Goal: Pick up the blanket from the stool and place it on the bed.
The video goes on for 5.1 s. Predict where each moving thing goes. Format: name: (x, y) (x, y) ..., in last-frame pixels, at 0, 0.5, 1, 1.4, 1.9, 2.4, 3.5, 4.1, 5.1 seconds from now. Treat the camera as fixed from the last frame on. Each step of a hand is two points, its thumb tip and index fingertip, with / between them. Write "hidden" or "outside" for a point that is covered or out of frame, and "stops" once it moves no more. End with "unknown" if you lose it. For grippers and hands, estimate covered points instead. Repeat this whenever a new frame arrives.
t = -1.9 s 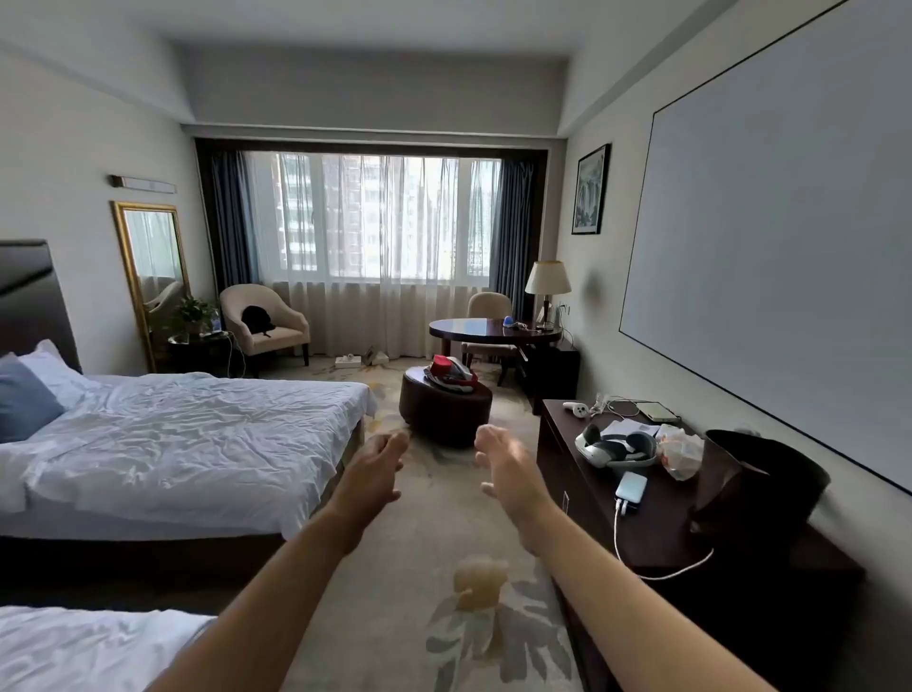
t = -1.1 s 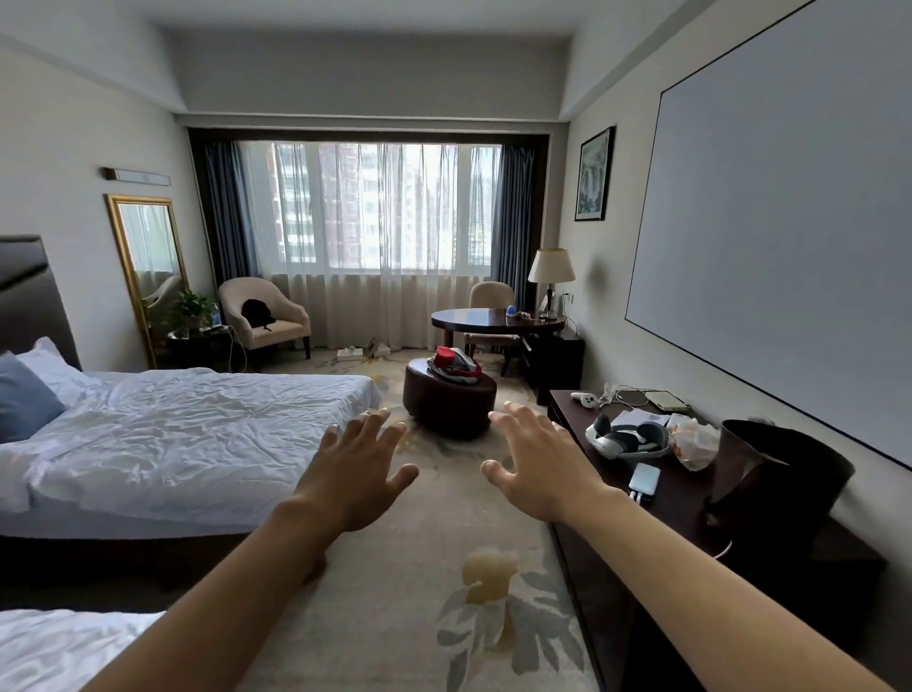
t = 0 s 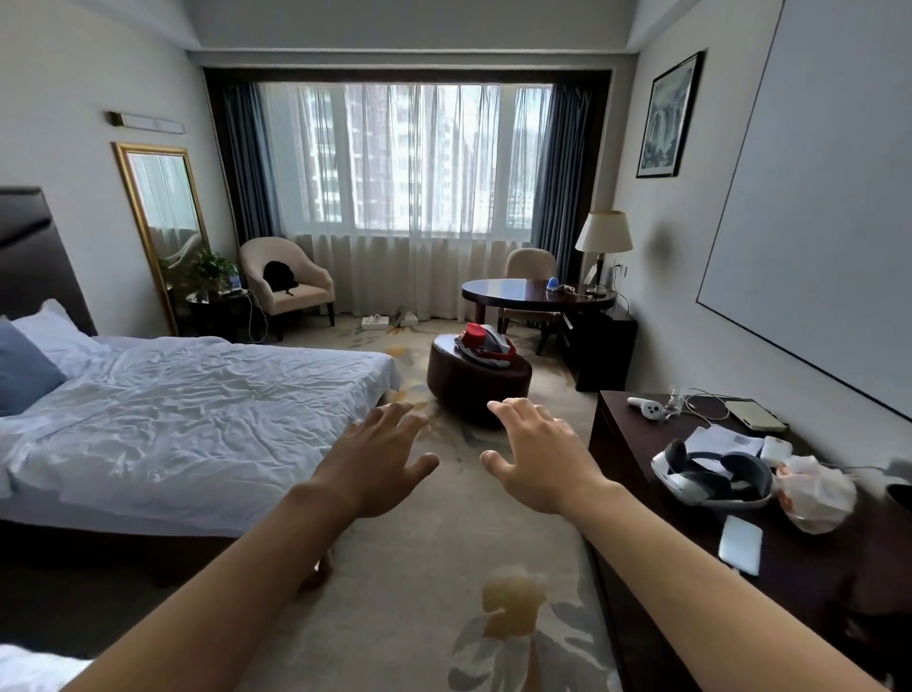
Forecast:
left hand: (438, 455)/(427, 411) (424, 363)/(420, 341) (441, 321)/(438, 308) (445, 302)/(442, 291) (442, 281)/(440, 273) (452, 268)/(451, 262) (463, 260)/(462, 257) (474, 278)/(473, 279) (473, 325)/(478, 326)
right hand: (480, 449)/(492, 395) (449, 366)/(458, 335) (460, 320)/(466, 301) (461, 301)/(466, 284) (453, 281)/(458, 268) (462, 265)/(466, 257) (470, 262)/(474, 257) (480, 282)/(484, 280) (483, 329)/(481, 327)

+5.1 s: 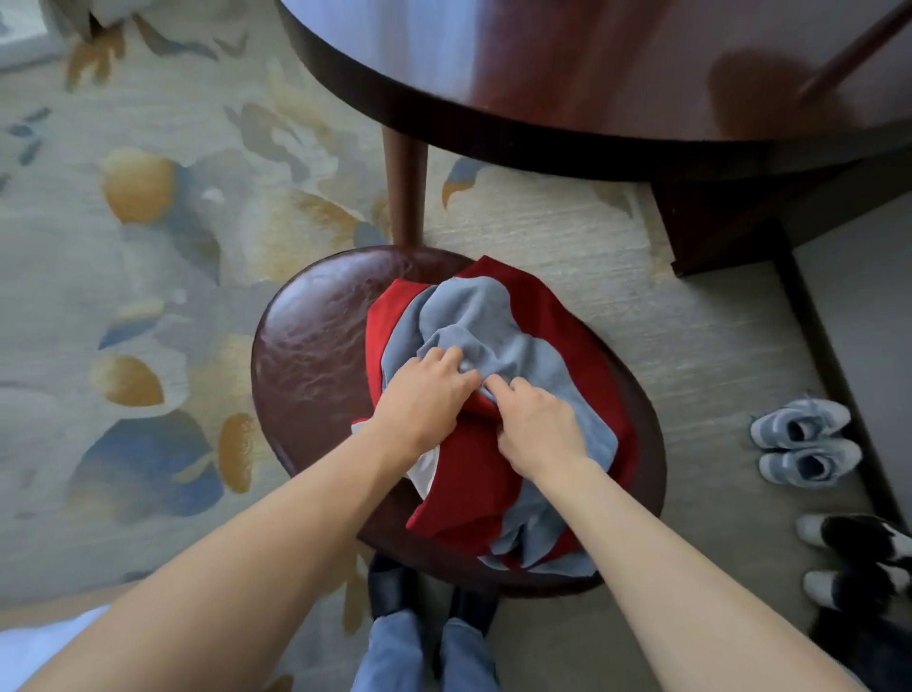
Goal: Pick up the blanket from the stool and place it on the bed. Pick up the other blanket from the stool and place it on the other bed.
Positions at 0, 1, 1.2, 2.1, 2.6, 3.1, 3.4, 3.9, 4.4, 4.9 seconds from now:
red and grey-blue blanket: (484, 414) outside outside hidden outside outside outside stops
right hand: (508, 417)/(491, 384) outside unknown

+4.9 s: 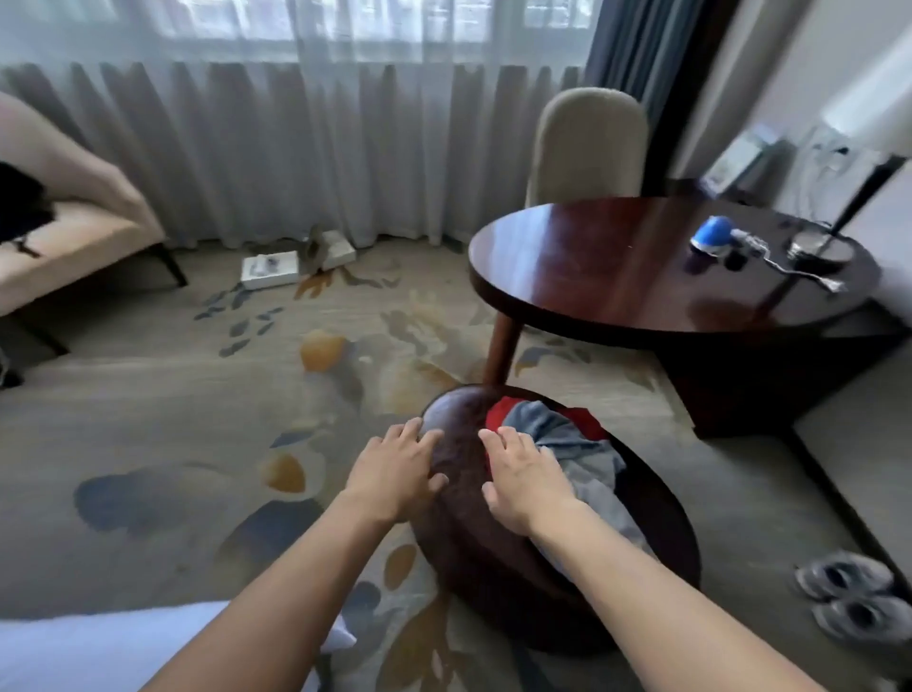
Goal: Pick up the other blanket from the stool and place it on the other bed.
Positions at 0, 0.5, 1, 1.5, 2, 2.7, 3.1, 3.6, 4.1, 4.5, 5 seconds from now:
red and grey-blue blanket with beige lining: (577, 464) (577, 464) (577, 464) (554, 479) (554, 467) (511, 387) (378, 425) outside hidden hidden hidden
left hand: (448, 475)/(441, 429) (562, 420)/(571, 394) (548, 443)/(562, 424) (532, 464)/(545, 449) (533, 441)/(542, 444) (482, 361)/(495, 354) (330, 403)/(340, 391) unknown
right hand: (485, 478)/(483, 428) (613, 454)/(624, 416) (574, 469)/(584, 437) (564, 483)/(557, 457) (565, 463)/(555, 451) (529, 375)/(514, 365) (391, 392)/(366, 386) outside unknown

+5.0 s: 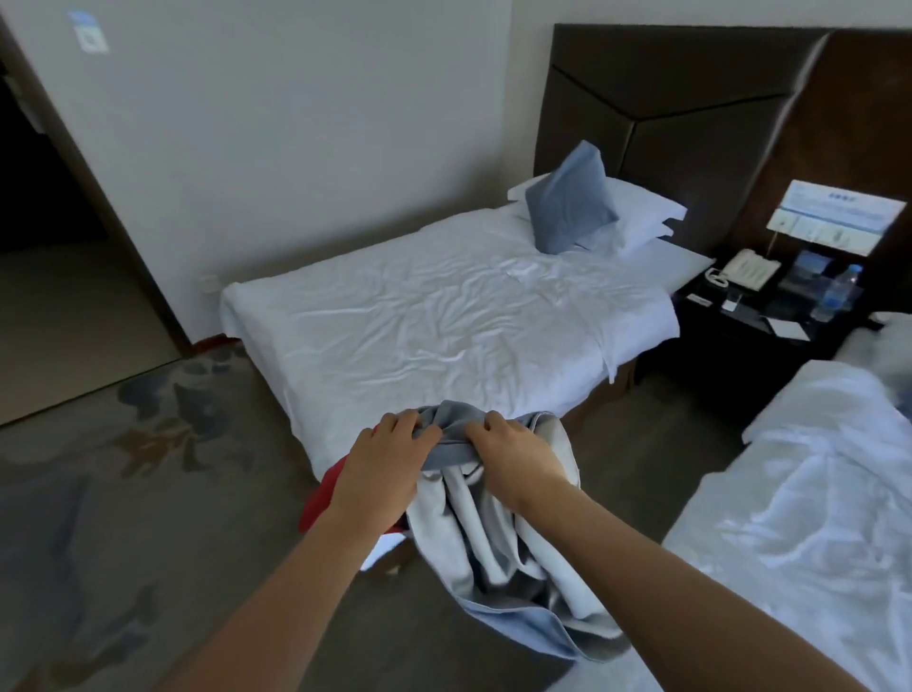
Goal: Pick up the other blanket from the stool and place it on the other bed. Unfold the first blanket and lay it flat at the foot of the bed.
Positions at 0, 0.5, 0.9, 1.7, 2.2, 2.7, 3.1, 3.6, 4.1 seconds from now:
red and grey-blue blanket with beige lining: (467, 514) (336, 357) (301, 294) (302, 236) (345, 260) (366, 314) (361, 305) (360, 291) (360, 294)
left hand: (401, 479)/(426, 446) (289, 330)/(310, 312) (272, 264)/(289, 252) (299, 210)/(310, 207) (342, 249)/(349, 246) (361, 310)/(377, 304) (356, 305)/(373, 298) (343, 285)/(339, 285) (341, 292)/(341, 295)
right hand: (494, 454)/(467, 429) (360, 316)/(346, 302) (324, 262)/(316, 252) (327, 219)/(328, 213) (364, 259)/(366, 256) (371, 317)/(385, 311) (368, 305)/(381, 302) (359, 291)/(362, 291) (362, 294)/(364, 297)

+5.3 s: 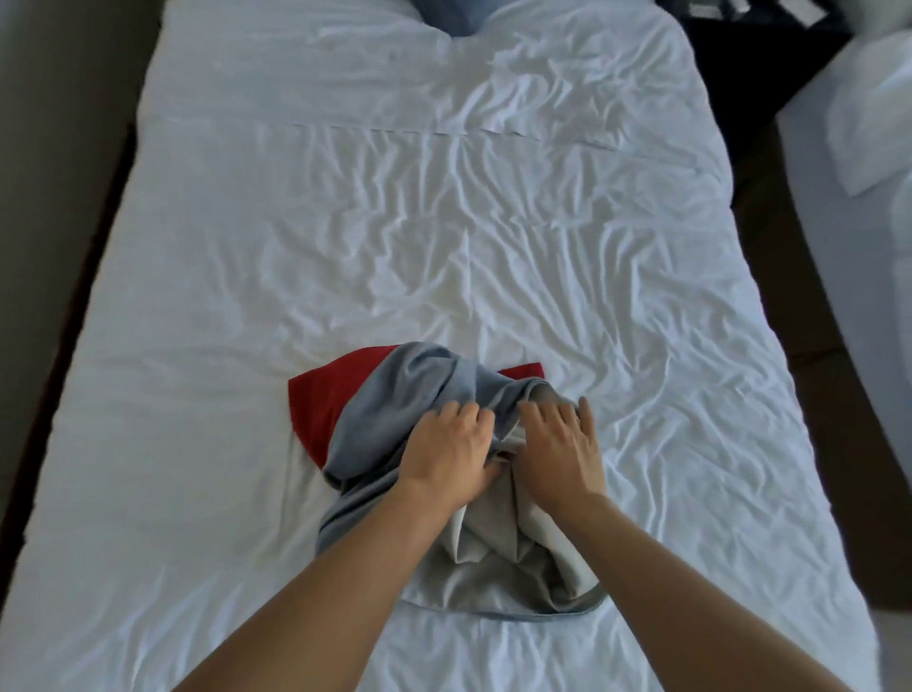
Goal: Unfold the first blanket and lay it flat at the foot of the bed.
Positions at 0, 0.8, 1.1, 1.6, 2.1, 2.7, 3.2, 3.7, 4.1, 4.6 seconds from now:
red and grey-blue blanket with beige lining: (453, 478) (417, 470) (417, 465) (388, 458) (347, 456) (295, 454) (268, 456) (266, 455) (212, 462) (186, 451)
left hand: (500, 449)/(481, 422) (405, 402)/(410, 373) (335, 378)/(336, 378) (304, 389)/(304, 380) (290, 411)/(289, 406) (202, 454)/(197, 457) (188, 482)/(168, 432) (113, 517)/(103, 506) (128, 571)/(115, 578) (113, 530)/(76, 548)
right hand: (529, 447)/(526, 420) (428, 401)/(422, 398) (488, 418)/(480, 400) (403, 413)/(401, 384) (320, 418)/(323, 424) (262, 426)/(254, 423) (236, 443)/(230, 445) (208, 446)/(201, 433) (77, 476)/(55, 456) (68, 491)/(74, 484)

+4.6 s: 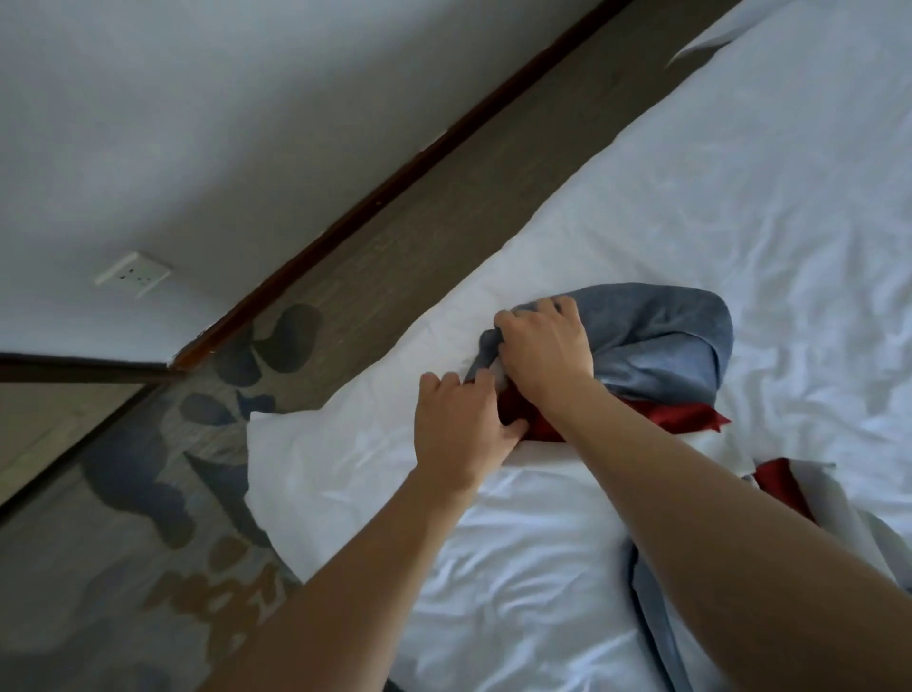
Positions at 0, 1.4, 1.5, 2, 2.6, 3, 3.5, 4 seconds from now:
red and grey-blue blanket with beige lining: (648, 421) (567, 374) (571, 373) (588, 365) (633, 427) (624, 419) (620, 410) (606, 412)
left hand: (522, 415)/(489, 402) (410, 305)/(399, 278) (427, 288)/(414, 255) (417, 311)/(382, 282) (494, 411)/(487, 422) (530, 362)/(516, 354) (581, 274)/(578, 250) (536, 281)/(529, 279)
right hand: (503, 338)/(506, 334) (479, 254)/(475, 233) (466, 270)/(460, 229) (440, 390)/(458, 357) (518, 449)/(543, 418) (618, 350)/(632, 316) (578, 365)/(575, 382) (621, 336)/(638, 325)

